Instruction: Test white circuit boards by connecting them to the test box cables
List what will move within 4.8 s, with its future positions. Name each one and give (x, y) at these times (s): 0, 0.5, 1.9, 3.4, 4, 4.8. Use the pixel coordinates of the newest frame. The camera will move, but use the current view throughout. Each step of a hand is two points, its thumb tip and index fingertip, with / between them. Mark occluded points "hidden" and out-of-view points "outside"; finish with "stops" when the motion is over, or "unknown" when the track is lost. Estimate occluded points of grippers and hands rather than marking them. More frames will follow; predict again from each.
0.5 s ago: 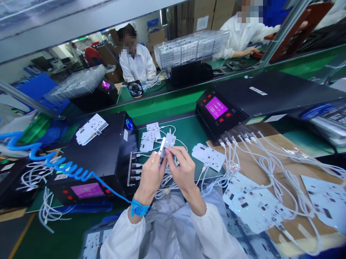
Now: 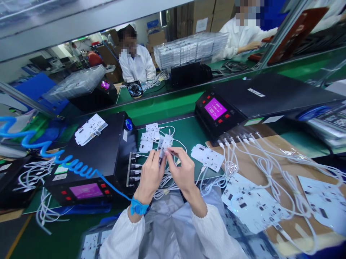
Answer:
white circuit board: hidden hidden (142, 152) (148, 161) (146, 156) (146, 158)
white test cable: (166, 153) (168, 154) (175, 149) stops
white test cable: hidden hidden (174, 160) (170, 166) (168, 160) (167, 163)
left hand: (164, 157)/(164, 156) (166, 157)/(165, 157) (147, 161)/(142, 150) (150, 163)/(141, 150) (147, 160)/(135, 144) (147, 159)/(136, 145)
right hand: (169, 153)/(166, 150) (171, 154)/(165, 151) (177, 161)/(174, 160) (174, 166)/(171, 171) (171, 160)/(168, 164) (170, 162)/(166, 164)

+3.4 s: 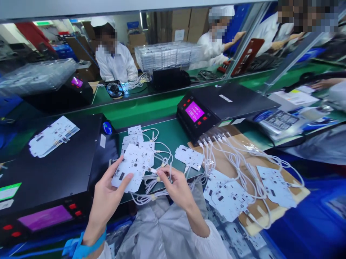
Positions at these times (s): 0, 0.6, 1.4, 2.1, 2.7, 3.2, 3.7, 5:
white circuit board: (131, 168) (128, 163) (126, 165) (132, 166) (130, 166) (132, 159) (141, 159) (141, 161)
white test cable: (155, 171) (153, 165) (152, 168) (152, 176) (151, 175) (153, 165) (143, 167) (145, 165)
left hand: (133, 171)/(123, 156) (130, 168)/(115, 151) (129, 166)/(116, 151) (135, 168)/(122, 152) (134, 167)/(122, 151) (136, 162)/(129, 150) (137, 166)/(138, 163) (142, 169)/(141, 160)
right hand: (159, 171)/(156, 176) (156, 165)/(152, 170) (155, 167)/(151, 169) (154, 169)/(153, 171) (152, 170)/(150, 173) (155, 166)/(152, 165) (142, 168)/(138, 162) (148, 166)/(143, 161)

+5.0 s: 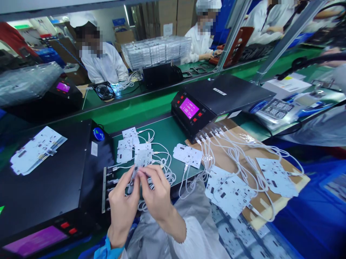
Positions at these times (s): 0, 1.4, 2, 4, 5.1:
white circuit board: (137, 165) (145, 157) (144, 153) (133, 161) (133, 161)
white test cable: (139, 172) (141, 165) (140, 164) hidden hidden
white circuit board: (188, 155) (188, 155) (188, 155) (191, 158) (184, 146)
left hand: (138, 176)/(137, 166) (137, 170)/(138, 161) (137, 169)/(138, 159) (191, 164)/(187, 164) (178, 149)/(171, 139)
right hand: (143, 173)/(137, 168) (143, 167)/(139, 166) (140, 164)/(137, 163) (184, 174)/(188, 161) (192, 142)/(190, 148)

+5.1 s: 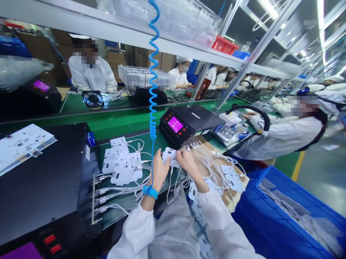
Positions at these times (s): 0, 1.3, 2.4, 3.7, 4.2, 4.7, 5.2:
white circuit board: (171, 156) (182, 164) (202, 160) (205, 166) (205, 167) (200, 160) (193, 154)
white circuit board: (196, 189) hidden (204, 164) (208, 168) (205, 170) (201, 164) (194, 159)
white circuit board: (211, 194) (211, 194) (211, 194) (220, 182) (219, 177) (221, 172) (212, 162)
left hand: (168, 157)/(161, 149) (184, 167)/(163, 150) (205, 161)/(202, 161) (210, 169)/(208, 173) (212, 174)/(208, 173) (211, 169)/(202, 166) (204, 162)/(192, 159)
right hand: (178, 152)/(176, 157) (192, 185)/(192, 180) (213, 167)/(214, 175) (217, 172)/(218, 178) (218, 171)/(217, 177) (216, 185)/(216, 191) (227, 189)/(218, 179)

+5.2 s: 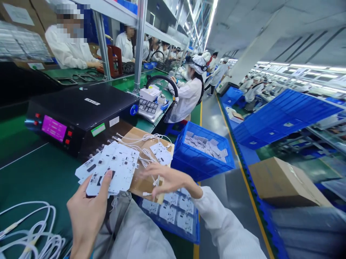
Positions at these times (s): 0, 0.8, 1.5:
white circuit board: (95, 168) (128, 165) (135, 166)
white circuit board: (105, 169) (132, 166) (138, 167)
white circuit board: (116, 169) (137, 168) (140, 170)
white circuit board: (162, 153) (146, 161) (146, 166)
left hand: (110, 172)/(102, 171) (134, 165)/(128, 165) (144, 170)/(137, 165)
right hand: (147, 183)/(140, 174) (139, 150)/(145, 152) (142, 158)/(148, 161)

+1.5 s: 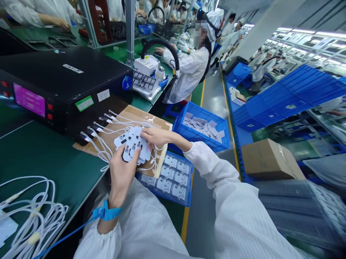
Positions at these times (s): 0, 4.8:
right hand: (138, 136)/(144, 139) (176, 171)/(181, 169)

